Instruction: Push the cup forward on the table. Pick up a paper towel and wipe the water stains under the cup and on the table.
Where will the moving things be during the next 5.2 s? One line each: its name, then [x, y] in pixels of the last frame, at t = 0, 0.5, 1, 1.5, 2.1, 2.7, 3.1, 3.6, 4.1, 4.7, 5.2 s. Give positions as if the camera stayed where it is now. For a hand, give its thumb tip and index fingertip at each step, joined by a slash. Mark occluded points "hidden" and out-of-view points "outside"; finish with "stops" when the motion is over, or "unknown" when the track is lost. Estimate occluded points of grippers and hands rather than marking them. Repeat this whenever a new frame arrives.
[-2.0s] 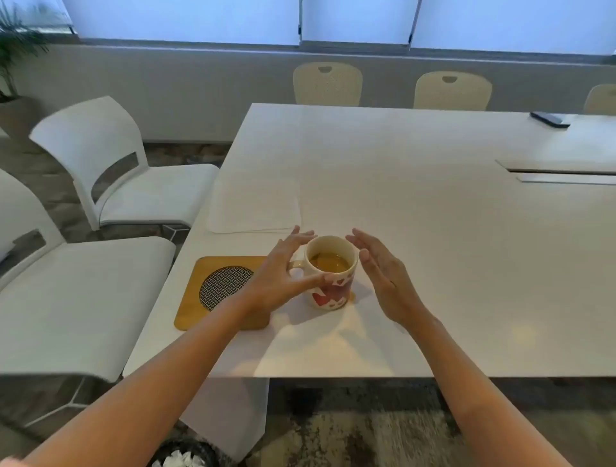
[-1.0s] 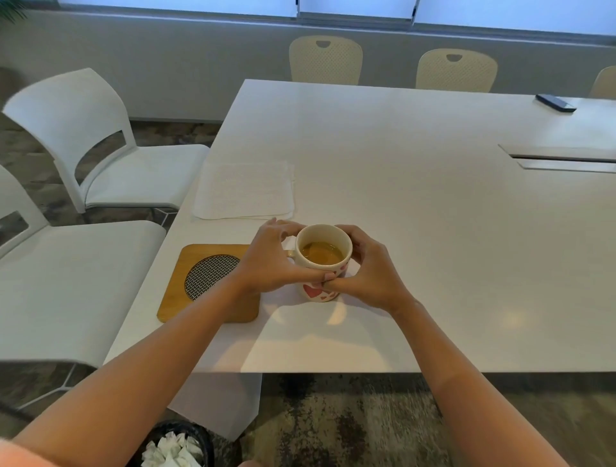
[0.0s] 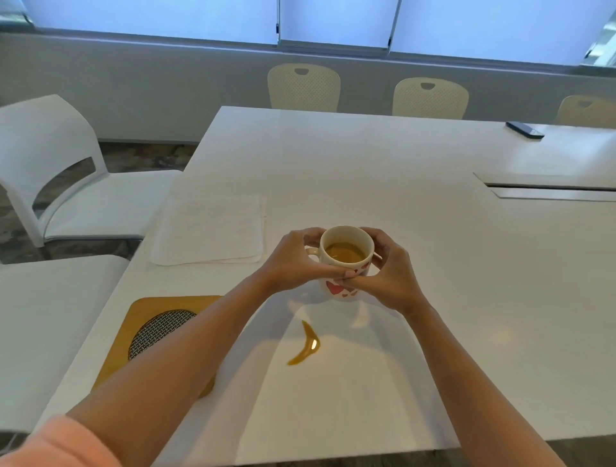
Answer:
white mug with red hearts: [345, 262] [352, 250] [354, 251] stops
white paper towel: [210, 229] [210, 229] [210, 229] [210, 229] [210, 229] [217, 218] [200, 184] [259, 200] [308, 247] [458, 248] [443, 271]
left hand: [350, 267]/[342, 236] [357, 254]/[347, 227] [360, 257]/[350, 230] [265, 231]/[256, 218] [257, 253]/[244, 238] [225, 208]/[228, 215] [194, 136]/[206, 149] [240, 166]/[257, 173] [305, 188]/[315, 195] [331, 218]/[325, 208] [374, 260]/[353, 218]
right hand: [336, 271]/[353, 229] [343, 260]/[358, 221] [346, 264]/[360, 225] [343, 212]/[359, 182] [279, 264]/[256, 253] [278, 261]/[254, 253] [260, 255]/[253, 241] [256, 207]/[287, 186] [304, 237]/[301, 227] [465, 246]/[464, 251] [459, 269]/[455, 269]

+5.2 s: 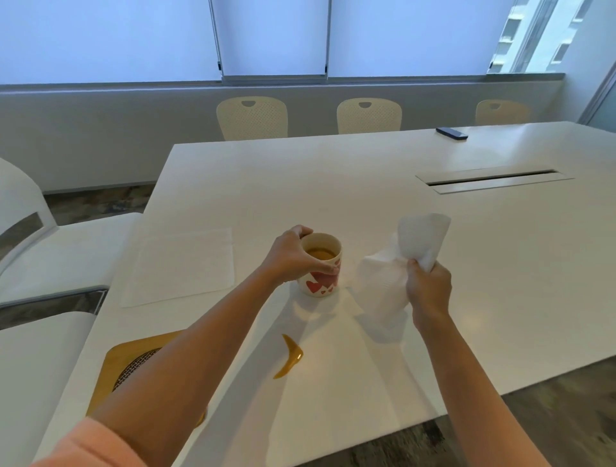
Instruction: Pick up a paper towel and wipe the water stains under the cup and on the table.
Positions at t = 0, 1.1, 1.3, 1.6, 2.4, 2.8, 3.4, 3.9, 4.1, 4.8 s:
white mug with red hearts: [320, 265] [323, 258] [330, 246] [337, 236] [349, 218] [333, 217] [324, 228] [325, 244] [315, 246] [298, 248]
white paper towel: [399, 265] [372, 277] [354, 279] [357, 272] [319, 282] [318, 280] [348, 271] [367, 254] [376, 242] [355, 272]
left hand: [338, 266]/[314, 231] [345, 256]/[318, 232] [353, 241]/[323, 217] [359, 227]/[328, 206] [370, 205]/[337, 183] [355, 203]/[321, 182] [347, 215]/[314, 196] [346, 233]/[316, 213] [336, 236]/[305, 216] [318, 237]/[286, 220]
right hand: [412, 261]/[408, 261] [390, 277]/[377, 264] [365, 258]/[354, 253] [374, 246]/[359, 241] [337, 256]/[319, 245] [348, 260]/[329, 250] [372, 256]/[349, 252] [388, 244]/[364, 238] [396, 238]/[374, 234] [377, 269]/[361, 259]

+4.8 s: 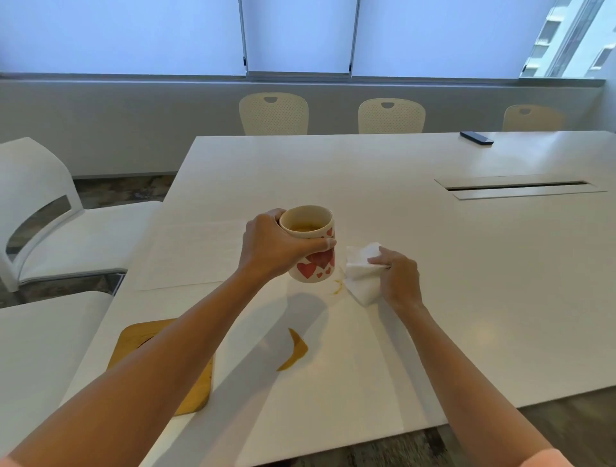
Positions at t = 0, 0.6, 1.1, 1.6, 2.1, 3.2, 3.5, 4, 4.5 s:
white mug with red hearts: [309, 244] [298, 244] [300, 245] [307, 247] [332, 253] [338, 256] stops
white paper towel: [365, 272] [325, 276] [364, 294] [365, 305] [368, 329] [364, 324] [354, 317] [306, 325] [270, 335]
left hand: [329, 234]/[300, 215] [318, 231]/[288, 215] [320, 233]/[290, 218] [328, 237]/[300, 222] [351, 247]/[325, 228] [340, 258]/[303, 230] [310, 278]/[286, 263] [248, 324]/[258, 296] [239, 324]/[259, 296]
right hand: [388, 271]/[372, 260] [336, 281]/[322, 259] [403, 308]/[366, 281] [398, 312]/[362, 293] [394, 337]/[370, 331] [375, 344]/[369, 316] [375, 336]/[359, 304] [328, 325]/[307, 303] [274, 353]/[274, 326]

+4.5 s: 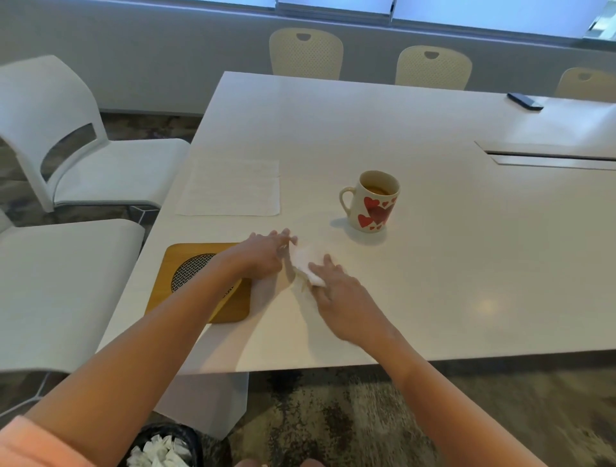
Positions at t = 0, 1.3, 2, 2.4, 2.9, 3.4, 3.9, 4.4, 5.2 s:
white paper towel: [306, 266] [311, 284] [317, 296] [327, 296] [323, 283] [345, 260] [313, 291] [351, 261] [336, 318]
left hand: [274, 255]/[293, 232] [278, 249]/[295, 234] [272, 255]/[295, 233] [273, 256]/[295, 233] [275, 258]/[295, 235] [276, 257]/[295, 235] [277, 253]/[295, 236] [286, 250]/[293, 238] [307, 236]/[285, 239]
right hand: [311, 281]/[309, 259] [342, 297]/[305, 266] [340, 303]/[307, 288] [332, 314]/[309, 288] [338, 295]/[316, 275] [370, 266]/[351, 249] [348, 307]/[303, 282] [378, 275]/[350, 250] [380, 348]/[324, 308]

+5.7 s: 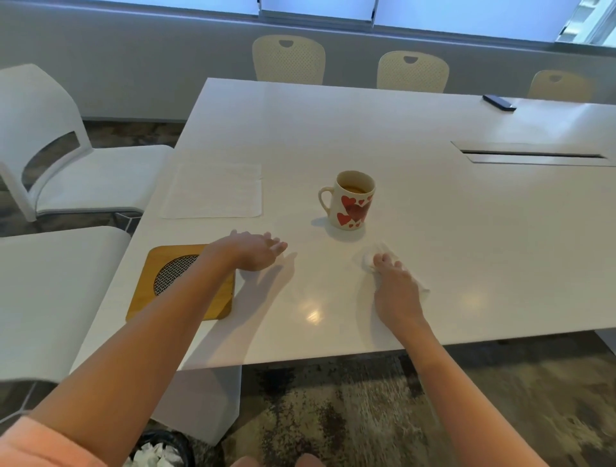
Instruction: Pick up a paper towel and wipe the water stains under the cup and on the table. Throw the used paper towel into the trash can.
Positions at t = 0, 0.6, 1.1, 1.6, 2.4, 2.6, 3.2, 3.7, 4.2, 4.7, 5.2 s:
white paper towel: [387, 265] [302, 262] [301, 304] [341, 310] [321, 302] [325, 291] [337, 291] [334, 282] [306, 273] [220, 281] [8, 350]
left hand: [278, 241]/[277, 234] [286, 232]/[277, 235] [287, 242]/[274, 236] [285, 245]/[273, 237] [286, 243]/[275, 236] [287, 240]/[275, 235] [337, 233]/[330, 268] [334, 259]/[328, 272] [298, 269]/[299, 267] [233, 271]/[241, 263] [101, 308]/[108, 307]
right hand: [394, 282]/[379, 254] [311, 278]/[282, 251] [325, 308]/[286, 297] [373, 323]/[336, 303] [322, 312]/[313, 295] [322, 298]/[312, 288] [329, 280]/[315, 264] [328, 268]/[323, 266] [305, 264]/[302, 257] [255, 272]/[241, 267] [194, 283]/[178, 279]

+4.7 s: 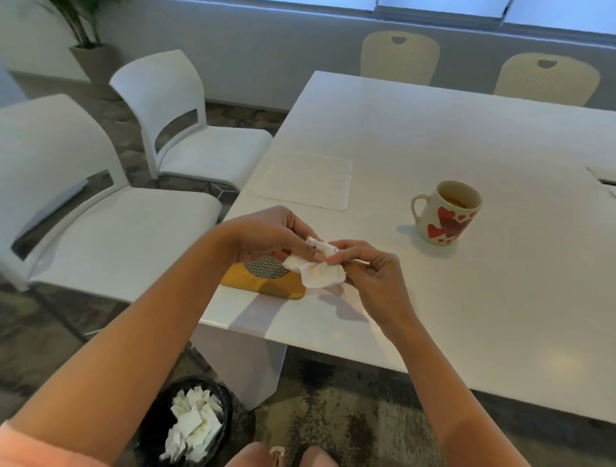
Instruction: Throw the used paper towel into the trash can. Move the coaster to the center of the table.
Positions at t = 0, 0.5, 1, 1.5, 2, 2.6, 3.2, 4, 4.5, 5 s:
white paper towel: [316, 265] [200, 272] [137, 333] [210, 409] stops
square wooden coaster with mesh center: [269, 258] [269, 258] [269, 258] [269, 258] [269, 258] [269, 258] [278, 256] [352, 261] [373, 269] [381, 276]
left hand: [318, 258]/[326, 252] [204, 262]/[209, 263] [132, 329]/[131, 324] [141, 365]/[121, 356] [171, 256]/[167, 251] [244, 235]/[229, 219] [261, 237]/[249, 223] [330, 238]/[320, 226] [349, 242]/[337, 228] [352, 251]/[345, 239]
right hand: [337, 264]/[327, 256] [280, 260]/[268, 253] [271, 242]/[259, 237] [279, 239]/[266, 234] [307, 237]/[296, 232] [298, 261]/[309, 244] [302, 253]/[317, 241] [388, 259]/[403, 254] [408, 272]/[424, 266] [421, 279]/[432, 270]

